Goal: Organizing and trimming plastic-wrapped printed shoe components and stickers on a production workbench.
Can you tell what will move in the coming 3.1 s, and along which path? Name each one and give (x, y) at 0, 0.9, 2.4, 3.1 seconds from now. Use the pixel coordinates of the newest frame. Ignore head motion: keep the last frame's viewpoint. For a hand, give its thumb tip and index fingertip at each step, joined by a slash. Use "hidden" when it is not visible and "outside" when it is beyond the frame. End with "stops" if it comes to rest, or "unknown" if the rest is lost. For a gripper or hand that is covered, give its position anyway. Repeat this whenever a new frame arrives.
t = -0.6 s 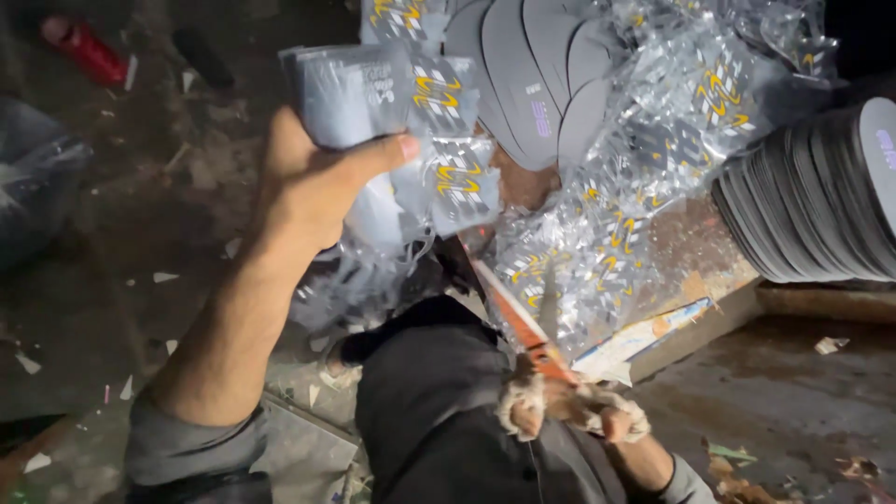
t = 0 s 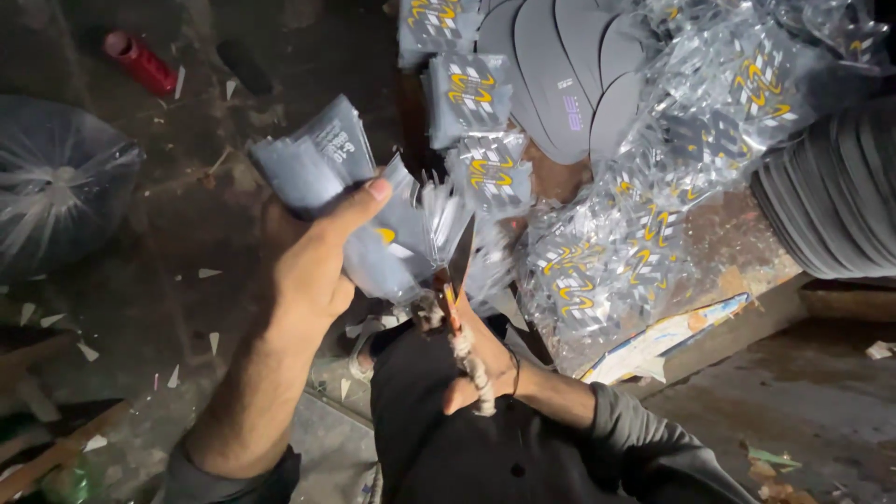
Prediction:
stack of grey plastic stickers with yellow logo: (353, 210) (365, 243) (418, 203) (496, 186)
orange scissors with cloth-wrapped handles: (451, 308) (430, 332) (656, 301) (644, 278)
left hand: (377, 190)/(355, 171) (379, 218)/(371, 192) (387, 189)/(411, 178) (457, 180)/(465, 168)
right hand: (463, 408)/(428, 289) (436, 358)/(411, 330) (647, 340)/(672, 340) (523, 183)/(527, 195)

